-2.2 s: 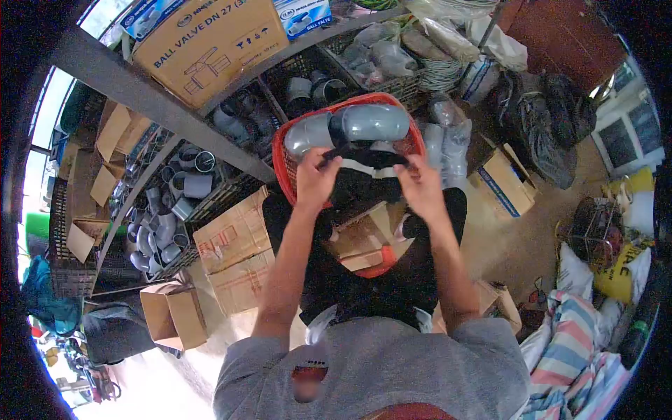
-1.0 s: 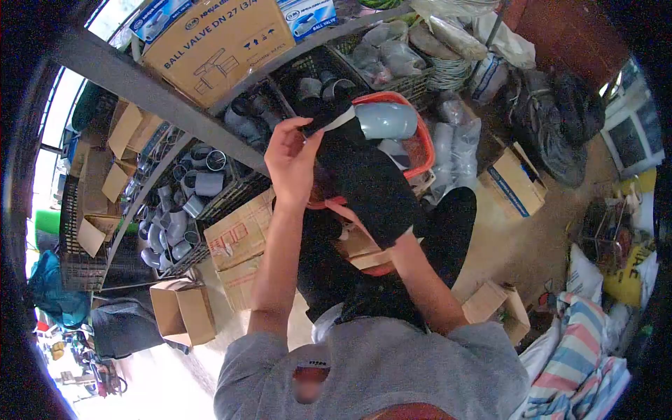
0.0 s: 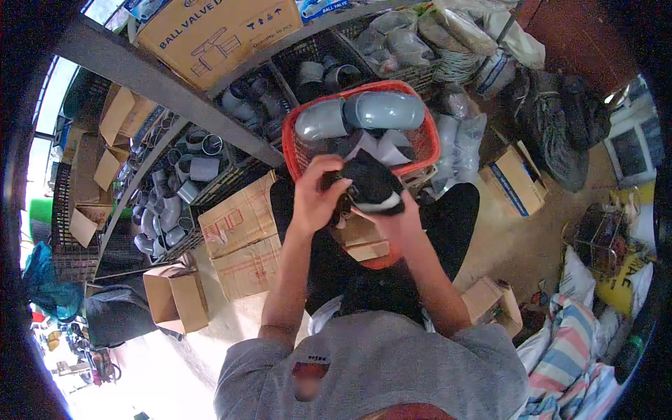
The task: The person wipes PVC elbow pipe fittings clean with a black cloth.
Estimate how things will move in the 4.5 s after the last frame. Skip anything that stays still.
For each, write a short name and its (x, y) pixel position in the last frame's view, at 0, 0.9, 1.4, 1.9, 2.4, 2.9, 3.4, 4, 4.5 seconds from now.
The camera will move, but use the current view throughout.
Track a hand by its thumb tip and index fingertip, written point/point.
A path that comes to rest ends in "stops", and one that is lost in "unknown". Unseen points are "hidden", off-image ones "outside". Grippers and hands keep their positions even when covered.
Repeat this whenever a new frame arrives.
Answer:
black cloth with pale band: (372, 184) (389, 197) (371, 185) (392, 182) (368, 186) (359, 173) (363, 189) (364, 211) (370, 169)
purplish-gray PVC elbow: hidden hidden hidden hidden hidden hidden (216, 144) (224, 203) (340, 186)
left hand: (349, 183)/(346, 169) (370, 207)/(372, 187) (365, 184)/(363, 166) (293, 183)/(288, 175) (251, 144)/(249, 141) (258, 137)/(254, 134) (222, 145)/(222, 149) (213, 221)/(216, 209) (360, 206)/(355, 186)
right hand: (404, 182)/(376, 175) (425, 177)/(394, 160) (443, 171)/(416, 150) (362, 190)/(361, 169) (367, 185)/(358, 170) (363, 166)/(359, 163) (351, 190)/(353, 179) (366, 209)/(361, 188) (377, 163)/(378, 139)

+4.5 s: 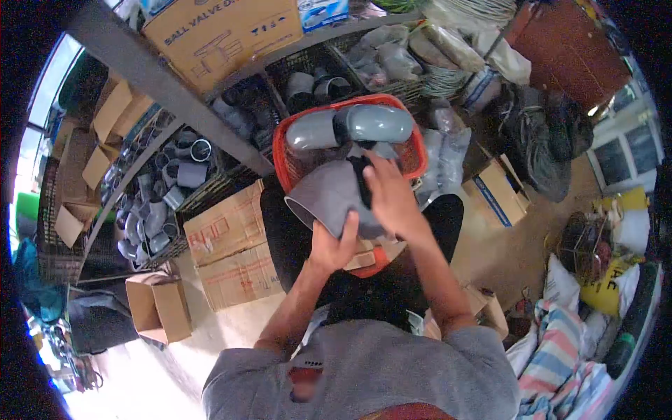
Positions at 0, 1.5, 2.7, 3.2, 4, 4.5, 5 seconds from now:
black cloth with pale band: (363, 178) (376, 209) (412, 215) (363, 205) (407, 236) (388, 232) (407, 210)
purplish-gray PVC elbow: (334, 194) (327, 175) (344, 212) (394, 254) (285, 197) (222, 234) (229, 247)
left hand: (353, 214)/(348, 195) (288, 185)/(289, 176) (321, 221)/(319, 217) (393, 267)/(392, 245) (270, 212)/(256, 205) (215, 248)/(220, 242) (250, 244)/(256, 243)
right hand: (371, 173)/(372, 150) (376, 181)/(379, 176) (397, 235)/(393, 208) (363, 207)/(347, 197) (428, 210)/(409, 212) (410, 211)/(391, 208) (416, 195)/(385, 181)

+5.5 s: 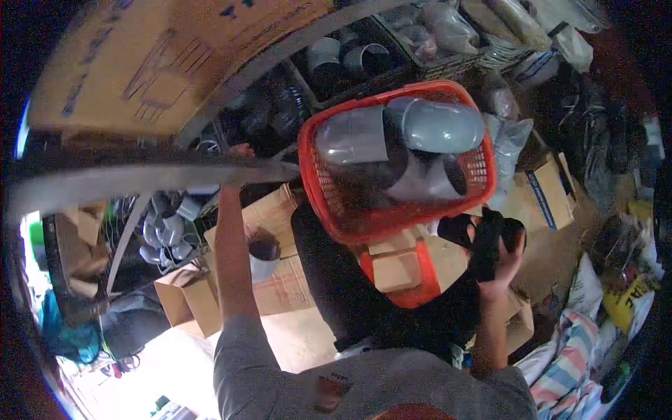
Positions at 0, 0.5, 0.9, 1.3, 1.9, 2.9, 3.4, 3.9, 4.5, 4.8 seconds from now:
black cloth with pale band: (488, 243) (460, 228) (455, 241) (434, 270) (387, 306) (457, 303) (483, 278) (508, 350) (498, 357) (493, 304)
blue-gray PVC elbow: hidden hidden (264, 134) (216, 137) (292, 361) (489, 296) (471, 290) (486, 308) (483, 290) (488, 285)
left hand: (241, 151)/(244, 147) (277, 124)/(274, 117) (263, 125)/(259, 121) (201, 167)/(195, 167) (239, 357)/(233, 360) (453, 305)/(456, 296) (462, 296)/(472, 281) (490, 357)/(514, 352) (475, 362)/(501, 357) (475, 322)/(495, 306)
right hand: (522, 230)/(487, 210) (499, 214)/(464, 197) (491, 223)/(454, 215) (449, 249)/(440, 226) (402, 289)/(382, 278) (467, 288)/(460, 256) (516, 288)/(486, 258) (523, 295)/(500, 278) (523, 286)/(495, 263) (527, 281)/(504, 261)

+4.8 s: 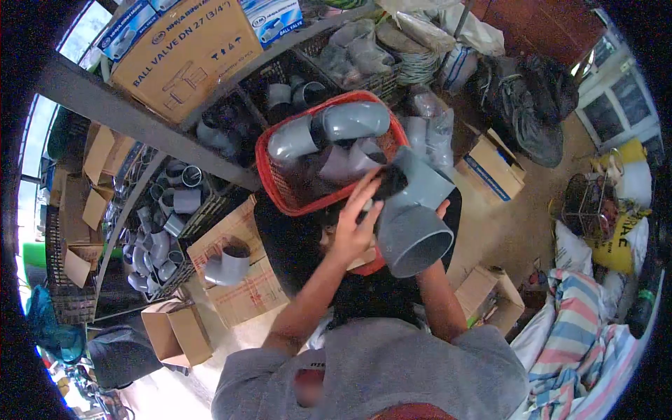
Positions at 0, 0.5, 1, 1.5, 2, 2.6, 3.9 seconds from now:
black cloth with pale band: (386, 186) (397, 202) (386, 211) (409, 228) (372, 184) (392, 214) (384, 149)
blue-gray PVC elbow: (410, 210) (392, 213) (396, 217) (380, 184) (367, 213) (370, 205) (383, 203)
left hand: (381, 210)/(387, 185) (375, 219)/(403, 203) (376, 252)/(398, 203) (402, 235)/(428, 220) (372, 189)/(381, 176) (386, 204)/(398, 195) (382, 150)/(392, 136)
right hand: (449, 201)/(412, 182) (419, 194)/(393, 187) (443, 206)/(402, 192) (440, 182)/(400, 167) (402, 193)/(369, 189) (410, 182)/(375, 180) (426, 168)/(392, 159)

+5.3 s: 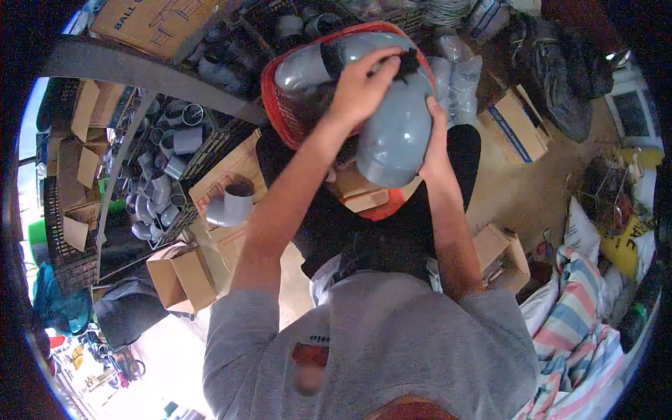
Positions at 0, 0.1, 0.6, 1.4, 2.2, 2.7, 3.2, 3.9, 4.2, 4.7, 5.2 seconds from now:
black cloth with pale band: (402, 65) (439, 122) (432, 140) (396, 117) (397, 162) (415, 139) (388, 188) (240, 250) (233, 236) (267, 244) (293, 167)
blue-gray PVC elbow: (398, 124) (406, 116) (417, 106) (418, 128) (404, 125) (400, 134) (396, 133) (243, 197) (258, 228) (254, 198) (254, 198)
left hand: (397, 66)/(400, 55) (431, 108)/(439, 92) (435, 168)/(450, 157) (391, 132)/(397, 107) (378, 163)/(392, 161) (398, 133)/(419, 130) (369, 192)/(387, 189) (218, 235)/(223, 220) (236, 224)/(226, 218) (266, 228)/(260, 222) (255, 151)/(268, 137)
right hand: (433, 98)/(405, 94) (446, 101)/(421, 91) (455, 108)/(427, 94) (460, 118)/(426, 101) (446, 117)/(408, 103) (445, 122)/(411, 109) (426, 127)/(397, 121) (274, 217)/(275, 182) (307, 199)/(298, 180) (373, 155)/(369, 143) (325, 167)/(321, 140)

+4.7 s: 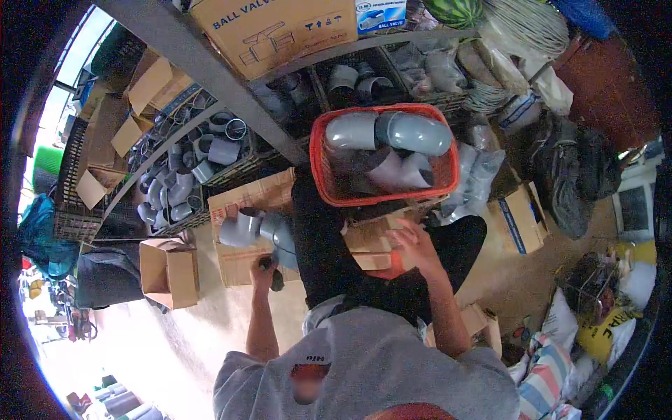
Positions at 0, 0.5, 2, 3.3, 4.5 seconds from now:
black cloth with pale band: (273, 275) (332, 227) (419, 242) (494, 233) (500, 187)
glossy gray PVC elbow: hidden hidden (272, 88) (439, 164) (458, 193)
left hand: (276, 261)/(272, 254) (306, 205)/(317, 193) (261, 101)/(264, 99) (418, 217)/(416, 174) (425, 216)/(436, 198)
right hand: (395, 232)/(393, 219) (358, 234)/(359, 209) (440, 235)/(428, 235) (506, 254)/(519, 224) (505, 187)/(491, 167)

